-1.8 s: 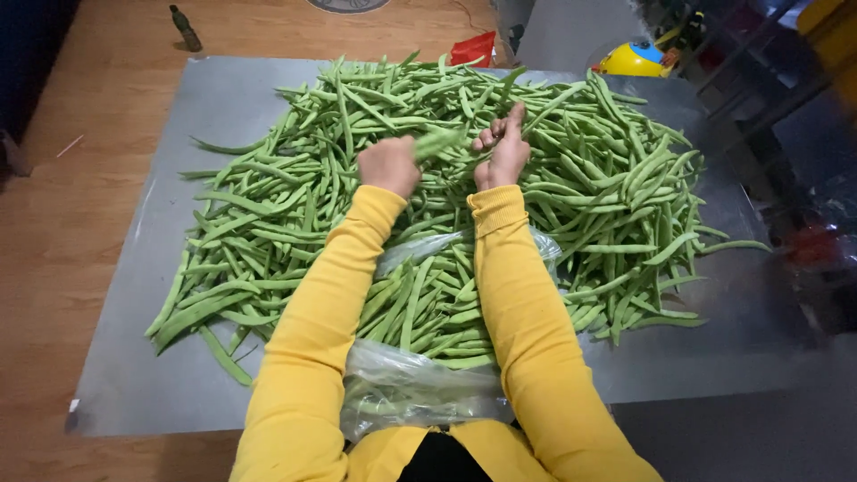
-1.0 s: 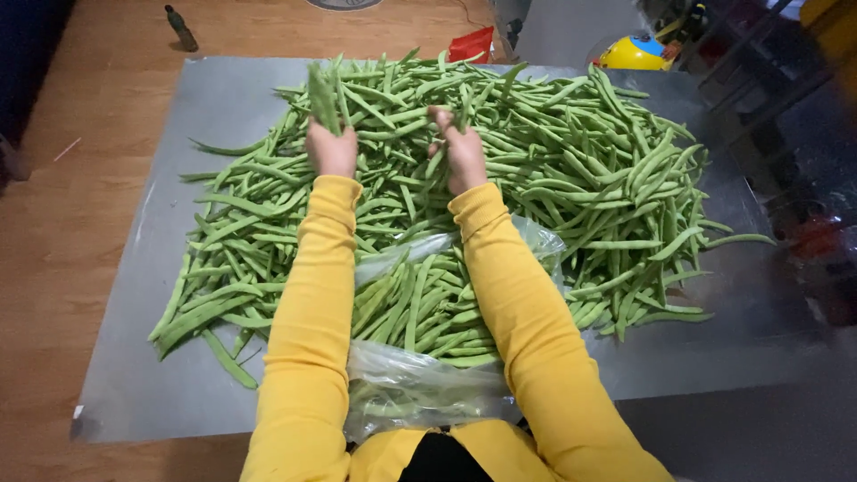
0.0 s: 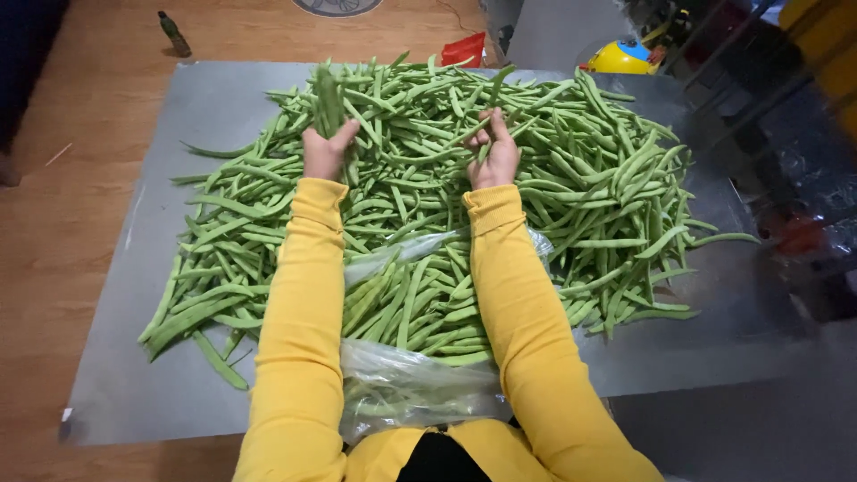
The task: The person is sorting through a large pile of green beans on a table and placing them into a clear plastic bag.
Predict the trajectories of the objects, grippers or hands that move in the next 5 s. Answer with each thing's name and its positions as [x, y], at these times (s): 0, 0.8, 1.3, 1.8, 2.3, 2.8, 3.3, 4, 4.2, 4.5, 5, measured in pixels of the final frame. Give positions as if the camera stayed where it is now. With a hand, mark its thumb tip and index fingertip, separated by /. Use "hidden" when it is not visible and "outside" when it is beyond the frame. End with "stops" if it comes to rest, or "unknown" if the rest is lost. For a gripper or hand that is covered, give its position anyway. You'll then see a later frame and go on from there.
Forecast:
bunch of green beans: [329, 110] [342, 106] [381, 119] [309, 126] [297, 127] [265, 57] [343, 89] [359, 105] [363, 118] [290, 107] [324, 115]
bunch of green beans: [482, 129] [432, 156] [442, 132] [456, 122] [420, 144] [511, 126] [503, 136] [480, 133] [477, 132] [446, 134] [443, 137]
left hand: [370, 122]/[349, 129] [363, 109]/[350, 114] [398, 155]/[396, 136] [317, 113]/[327, 122] [308, 114]/[310, 109] [299, 72]/[296, 64] [325, 115]/[331, 97] [347, 135]/[344, 118] [349, 148]/[348, 134] [318, 87]/[318, 101] [352, 102]/[351, 99]
right hand: [499, 107]/[491, 110] [439, 180]/[424, 167] [441, 152]/[434, 134] [443, 118]/[443, 113] [424, 166]/[422, 144] [505, 105]/[502, 105] [521, 103]/[507, 109] [481, 99]/[472, 109] [470, 106]/[466, 114] [426, 123]/[423, 118] [424, 121]/[418, 109]

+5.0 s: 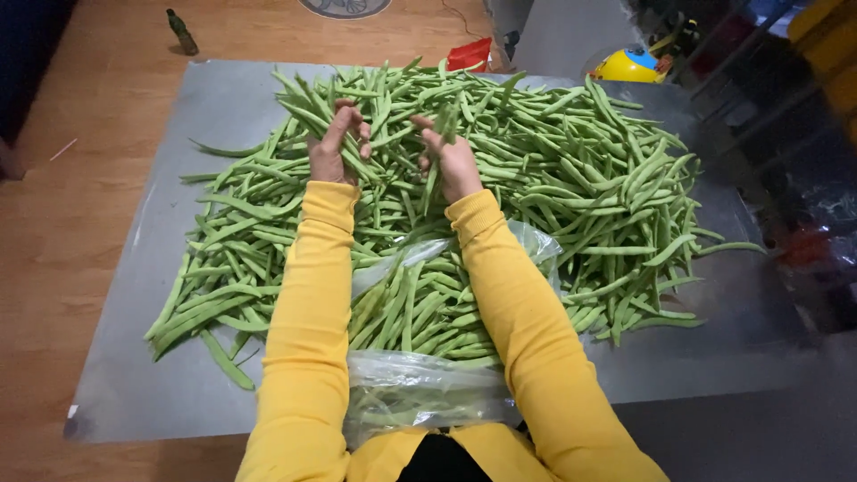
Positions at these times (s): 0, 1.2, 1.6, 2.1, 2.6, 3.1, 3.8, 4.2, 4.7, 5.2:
bunch of green beans: [321, 120] [397, 121] [300, 115] [314, 118] [379, 107] [291, 118] [315, 91] [338, 87] [280, 100] [394, 109]
bunch of green beans: [442, 145] [471, 128] [433, 129] [427, 130] [490, 133] [454, 127] [393, 145] [426, 148] [399, 131] [475, 135]
left hand: [350, 107]/[350, 104] [386, 154]/[384, 136] [325, 119]/[315, 112] [340, 110]/[340, 99] [383, 146]/[363, 115] [304, 101]/[307, 92] [343, 111]/[311, 95] [346, 121]/[323, 95] [292, 88]/[302, 108] [370, 121]/[372, 112]
right hand: [423, 128]/[417, 115] [458, 130]/[460, 120] [435, 145]/[437, 143] [430, 146]/[428, 132] [506, 105]/[497, 108] [435, 109]/[428, 113] [388, 168]/[393, 148] [424, 173]/[424, 162] [395, 151]/[404, 142] [483, 93]/[479, 106]

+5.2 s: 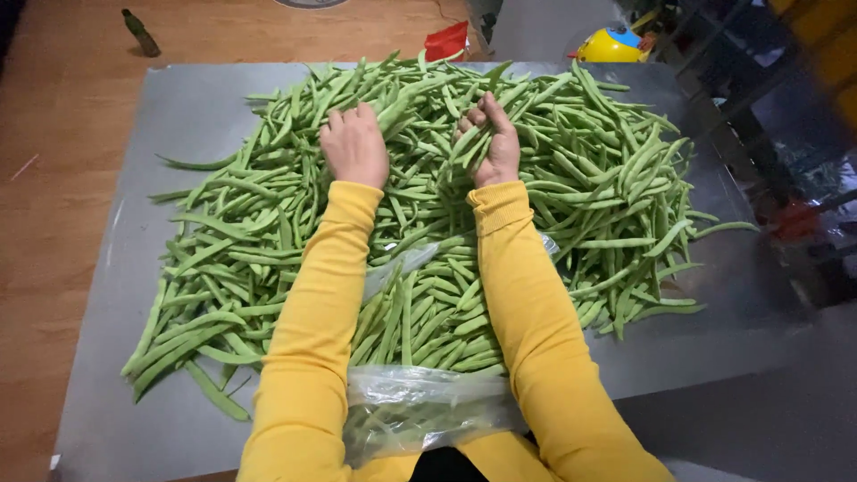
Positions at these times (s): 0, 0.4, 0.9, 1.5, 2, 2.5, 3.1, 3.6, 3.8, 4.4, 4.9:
bunch of green beans: [388, 112] [376, 113] [239, 136] [330, 133] [360, 146] [253, 133] [260, 130] [315, 126] [276, 128] [311, 146] [317, 139]
bunch of green beans: [478, 137] [477, 143] [367, 153] [420, 127] [425, 134] [383, 185] [433, 146] [410, 168] [429, 162] [468, 133] [370, 150]
left hand: [363, 127]/[365, 117] [369, 142]/[363, 126] [230, 119]/[238, 105] [334, 175]/[326, 167] [347, 165]/[342, 149] [260, 116]/[272, 103] [272, 111]/[278, 106] [345, 127]/[340, 131] [300, 121]/[294, 108] [308, 183]/[292, 148] [308, 174]/[307, 170]
right hand: [484, 92]/[481, 106] [486, 97]/[487, 111] [362, 168]/[370, 146] [402, 138]/[403, 130] [398, 149]/[410, 150] [389, 211]/[393, 188] [418, 170]/[414, 160] [384, 186]/[386, 182] [399, 176]/[395, 161] [459, 106]/[459, 105] [365, 180]/[370, 154]

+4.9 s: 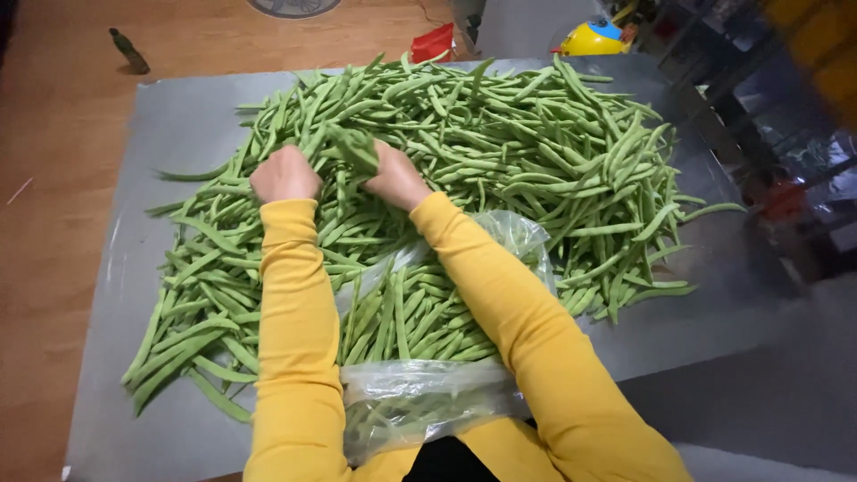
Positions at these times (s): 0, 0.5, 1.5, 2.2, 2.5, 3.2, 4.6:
bunch of green beans: [305, 145] [298, 142] [304, 140] [283, 140] [383, 214] [407, 314] hidden
bunch of green beans: [359, 153] [412, 145] [492, 228] [468, 268] [470, 269] [488, 264] hidden
left hand: [298, 180]/[297, 176] [296, 181]/[288, 173] [305, 177]/[292, 173] [290, 176]/[280, 159] [376, 241]/[368, 208] [427, 357]/[393, 263] [281, 363]/[267, 362]
right hand: [355, 183]/[359, 157] [387, 128]/[392, 133] [467, 219]/[473, 216] [483, 299]/[456, 268] [482, 286]/[466, 256] [436, 368]/[379, 287] [442, 365]/[390, 324]

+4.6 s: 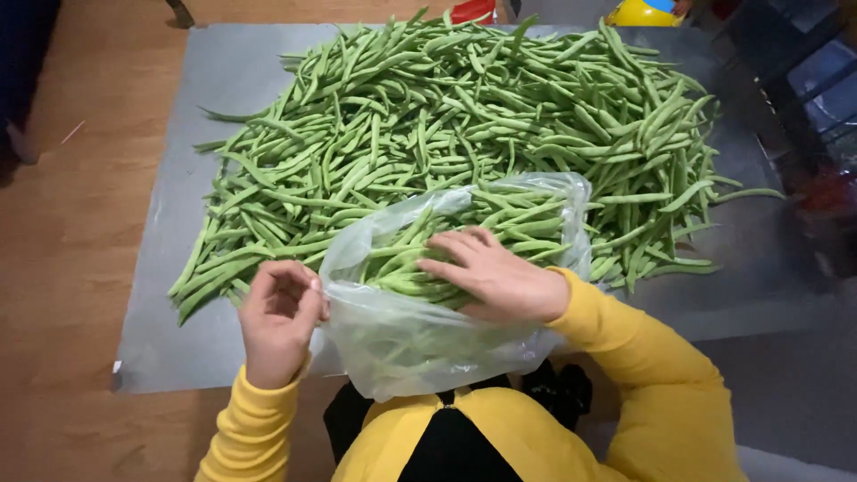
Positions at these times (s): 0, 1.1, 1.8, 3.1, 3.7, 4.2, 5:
small handful of green beans: hidden hidden hidden [299, 125] [357, 158] [359, 161] [362, 167]
small handful of green beans: hidden hidden hidden [444, 114] [422, 129] [494, 96] [404, 141]
left hand: [320, 284]/[308, 280] [398, 324]/[422, 318] [331, 217]/[336, 216] [309, 128]/[313, 119] [366, 161]/[363, 162] [363, 171]/[365, 151] [362, 150]/[364, 151]
right hand: [464, 309]/[420, 264] [432, 238]/[423, 228] [445, 127]/[423, 122] [436, 117]/[435, 106] [421, 129]/[420, 131] [523, 58]/[505, 71] [391, 153]/[396, 131]

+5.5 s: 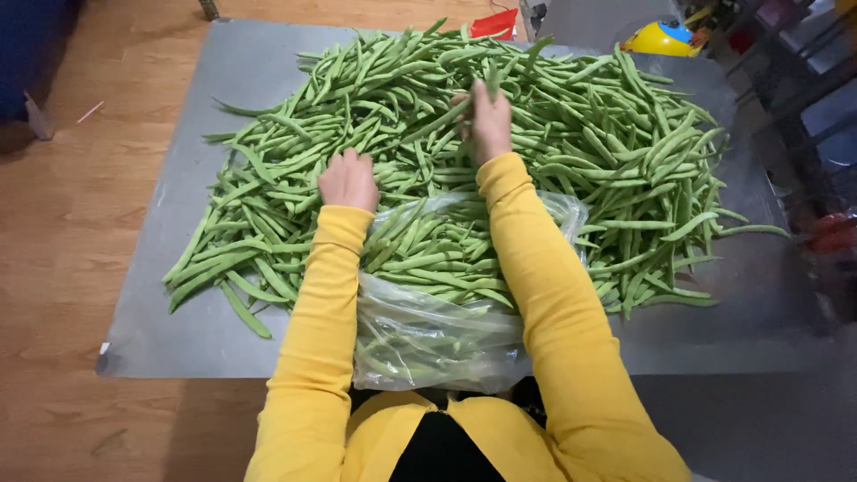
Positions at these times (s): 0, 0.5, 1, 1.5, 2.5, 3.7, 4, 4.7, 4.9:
small handful of green beans: [367, 167] [320, 164] [309, 166] [389, 192] [335, 143] [308, 156] [379, 173] [377, 162] [394, 175]
small handful of green beans: [471, 102] [503, 119] [385, 175] [496, 96] [476, 95] [491, 89] [496, 99] [433, 117] [495, 94]
left hand: [365, 183]/[364, 174] [323, 159]/[316, 152] [313, 147]/[316, 144] [393, 203]/[386, 205] [338, 143]/[330, 130] [323, 136]/[320, 128] [400, 161]/[396, 152] [370, 170]/[376, 156] [380, 178]/[388, 163]
right hand: [477, 80]/[467, 91] [500, 79]/[501, 87] [392, 185]/[376, 176] [488, 79]/[486, 88] [447, 115]/[451, 111] [469, 93]/[472, 97] [475, 87]/[481, 94] [440, 139]/[427, 122] [477, 83]/[474, 82]

